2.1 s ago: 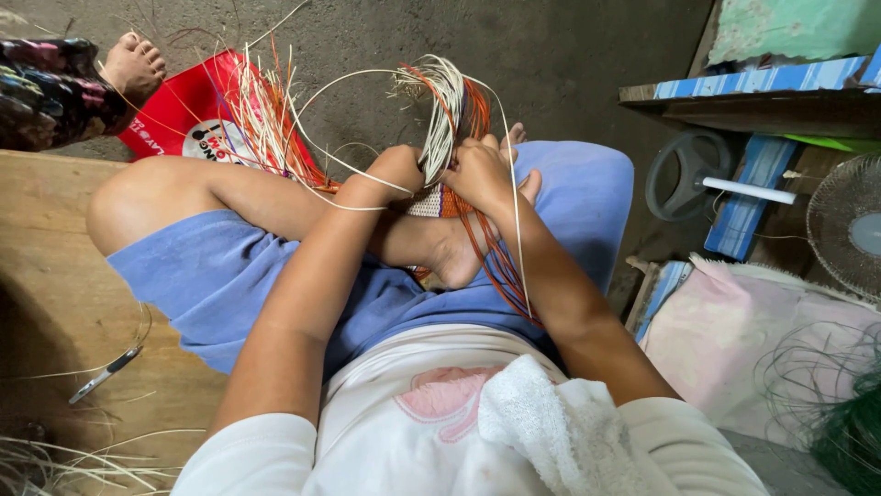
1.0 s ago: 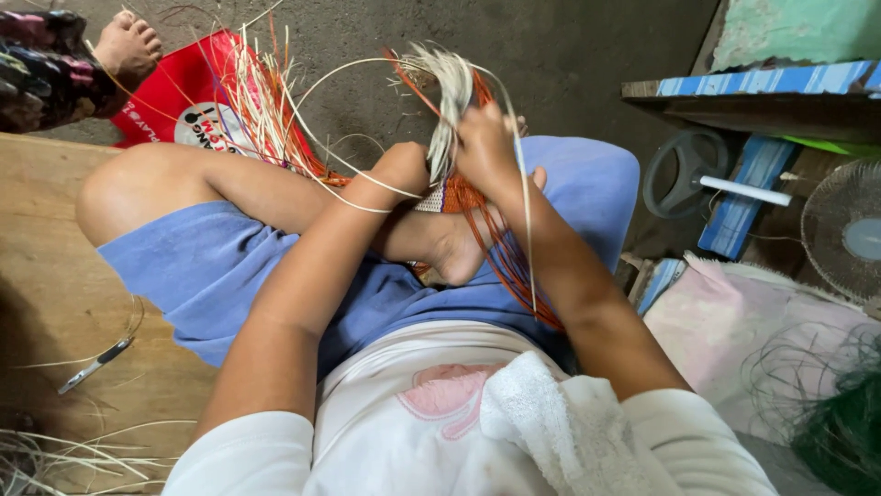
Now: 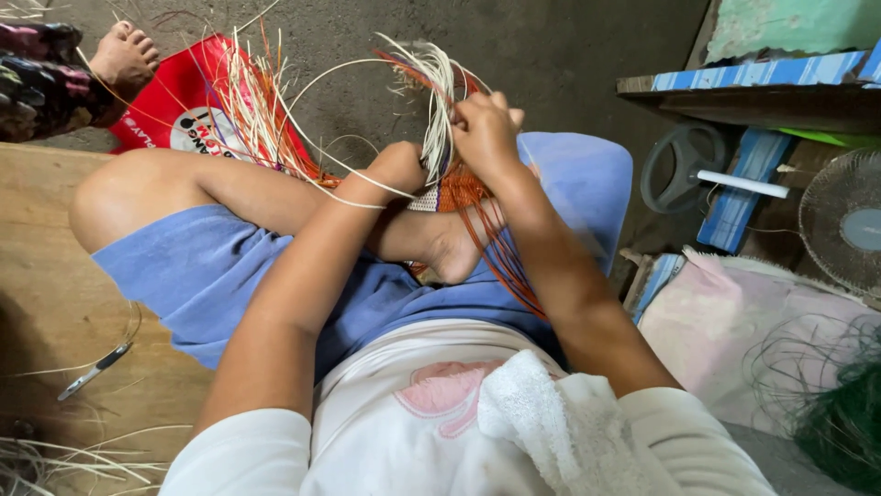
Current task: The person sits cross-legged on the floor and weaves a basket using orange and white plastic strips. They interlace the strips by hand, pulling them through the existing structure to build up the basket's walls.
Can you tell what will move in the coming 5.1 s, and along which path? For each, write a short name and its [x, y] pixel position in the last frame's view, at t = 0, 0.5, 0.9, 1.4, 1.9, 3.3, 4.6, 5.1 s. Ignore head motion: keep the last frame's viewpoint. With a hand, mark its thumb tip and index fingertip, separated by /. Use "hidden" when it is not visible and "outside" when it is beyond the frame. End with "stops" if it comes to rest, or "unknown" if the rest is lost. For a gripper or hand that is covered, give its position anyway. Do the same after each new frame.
left hand: [427, 172]/[425, 166] [431, 168]/[428, 165] [435, 169]/[433, 167] [431, 168]/[435, 165] [432, 171]/[433, 168] [436, 173]/[424, 157] [441, 171]/[447, 170] [440, 175]/[452, 174]
right hand: [448, 129]/[457, 127] [440, 197]/[451, 191] [452, 128]/[457, 124] [446, 166]/[460, 166] [445, 197]/[455, 191] [441, 90]/[443, 96] [460, 149]/[479, 161] [464, 187]/[466, 144]

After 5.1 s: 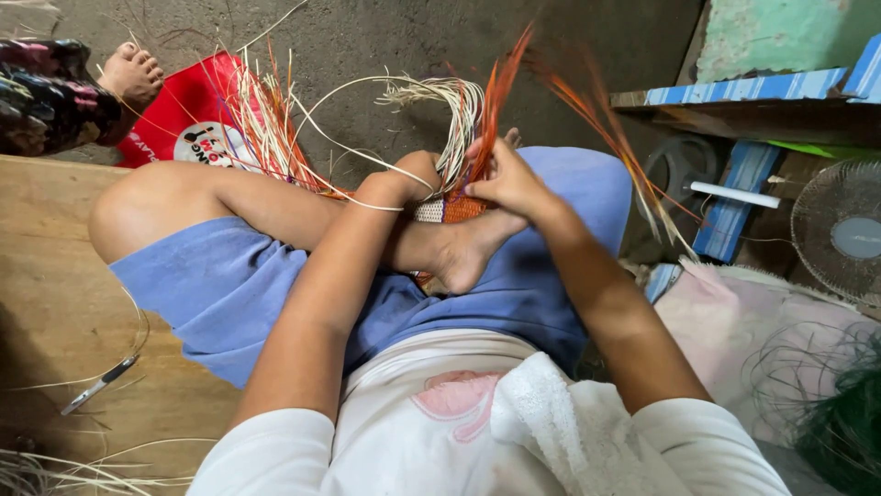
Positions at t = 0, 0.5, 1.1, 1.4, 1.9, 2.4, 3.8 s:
right hand: [464, 194]/[466, 153] [455, 188]/[477, 140] [451, 186]/[460, 177] [449, 198]/[459, 191] [450, 204]/[463, 197] [455, 185]/[468, 175] [459, 156]/[467, 155]

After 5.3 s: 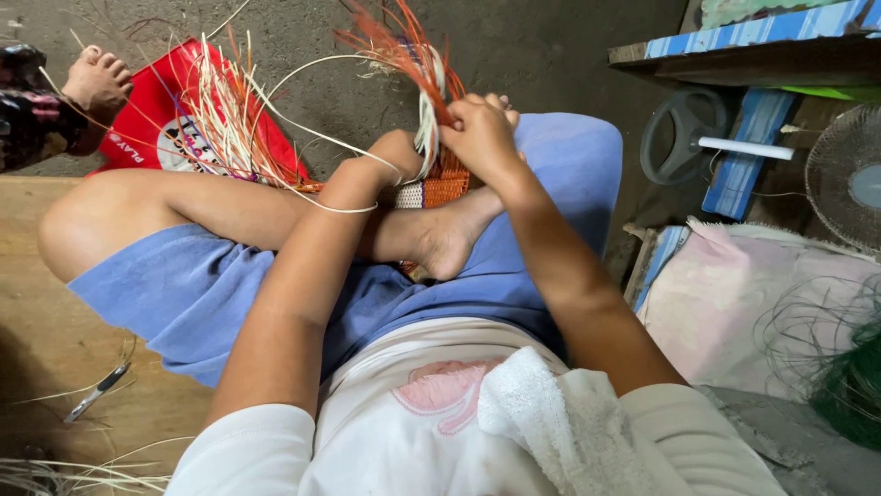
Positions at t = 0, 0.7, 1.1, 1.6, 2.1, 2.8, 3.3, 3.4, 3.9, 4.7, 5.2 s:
right hand: [443, 129]/[456, 137] [443, 190]/[457, 186] [446, 133]/[462, 136] [447, 163]/[463, 162] [447, 141]/[459, 139] [452, 193]/[465, 189] [453, 176]/[471, 168] [453, 171]/[469, 166] [457, 183]/[467, 179] [457, 163]/[470, 162] [457, 128]/[471, 125]

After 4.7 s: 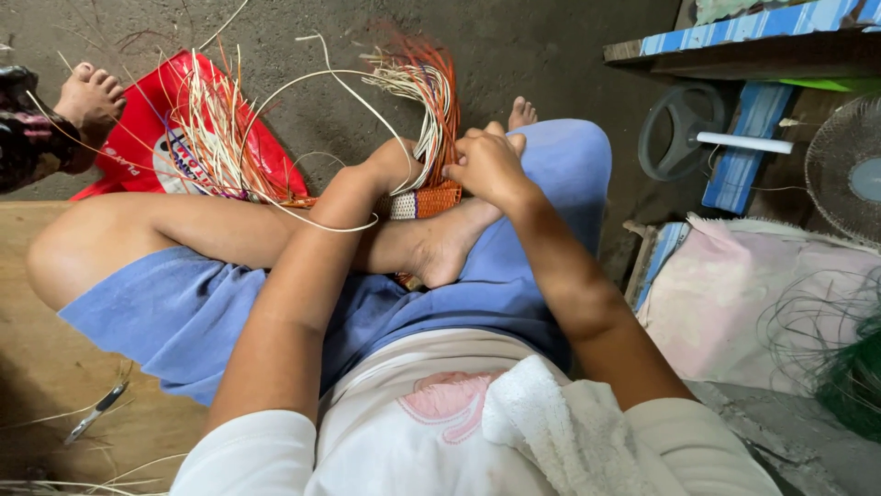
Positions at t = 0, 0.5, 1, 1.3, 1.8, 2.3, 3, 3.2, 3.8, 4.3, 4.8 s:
right hand: [448, 170]/[461, 169] [446, 136]/[460, 133] [447, 174]/[460, 169] [446, 183]/[457, 178] [445, 145]/[458, 146] [451, 188]/[459, 185] [452, 170]/[462, 168] [451, 173]/[459, 171] [454, 141]/[459, 135] [451, 185]/[457, 181] [451, 159]/[452, 148]

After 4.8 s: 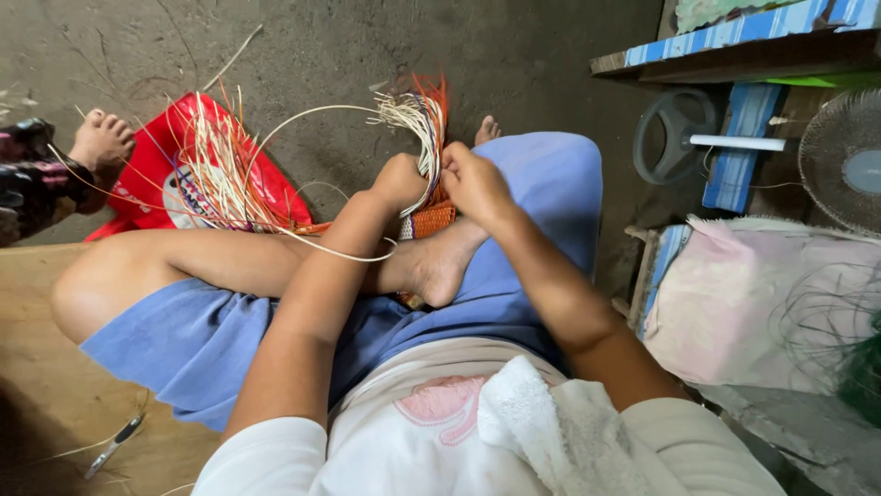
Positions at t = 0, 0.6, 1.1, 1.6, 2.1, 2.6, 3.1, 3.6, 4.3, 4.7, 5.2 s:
orange and white woven basket piece with loose strips: [423, 214] [419, 195] [410, 194] [397, 199] [403, 208] [409, 235] [417, 231] [406, 244] [400, 248] [392, 242] [413, 238]
left hand: [438, 180]/[431, 184] [431, 172]/[424, 161] [406, 164]/[411, 152] [407, 160]/[406, 150] [420, 141]/[420, 154] [425, 100]/[422, 103] [451, 95]/[439, 86] [417, 107]/[407, 69] [407, 68]/[404, 47] [292, 36]/[287, 44] [479, 190]/[414, 102]
right hand: [444, 174]/[445, 163] [423, 171]/[443, 142] [424, 195]/[424, 164] [413, 200]/[416, 193] [415, 169]/[418, 148] [384, 220]/[387, 223] [445, 119]/[438, 115] [532, 120]/[509, 102] [626, 76]/[642, 71] [693, 212]/[714, 206] [696, 222]/[692, 211]

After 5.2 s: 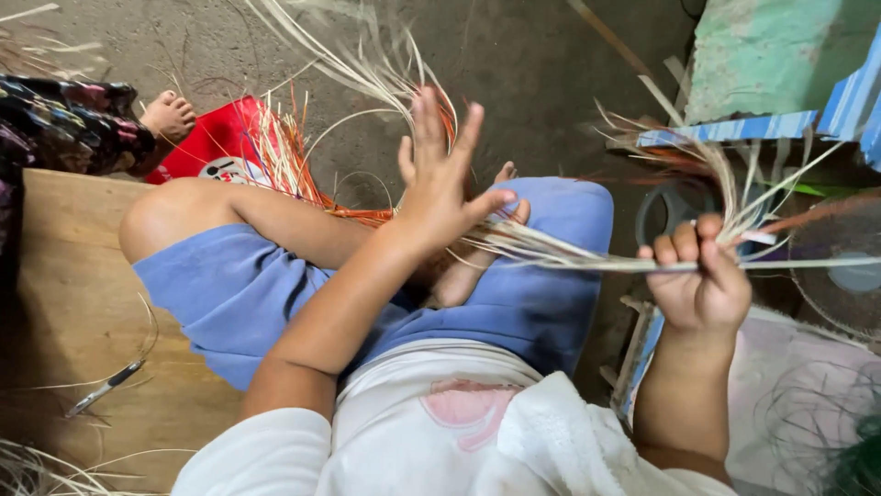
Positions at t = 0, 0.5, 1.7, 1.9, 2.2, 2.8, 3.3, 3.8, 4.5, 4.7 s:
orange and white woven basket piece with loose strips: [447, 231] [452, 212] [436, 217] [438, 218] [439, 218] [437, 219] [437, 220] [428, 225] stops
left hand: [516, 197]/[478, 107] [574, 296]/[577, 291] [484, 261]/[483, 220] [485, 263]/[487, 224] [487, 264]/[488, 225] [486, 261]/[488, 223] [484, 265]/[486, 225] [476, 266]/[477, 225] stops
right hand: [710, 247]/[707, 237] [746, 184]/[757, 177] [479, 199]/[480, 191] [472, 199]/[475, 191] [484, 158]/[484, 161] [510, 135]/[501, 140] [474, 202]/[474, 195] [459, 211]/[447, 203] [457, 209]/[452, 196] [452, 200]/[446, 189]

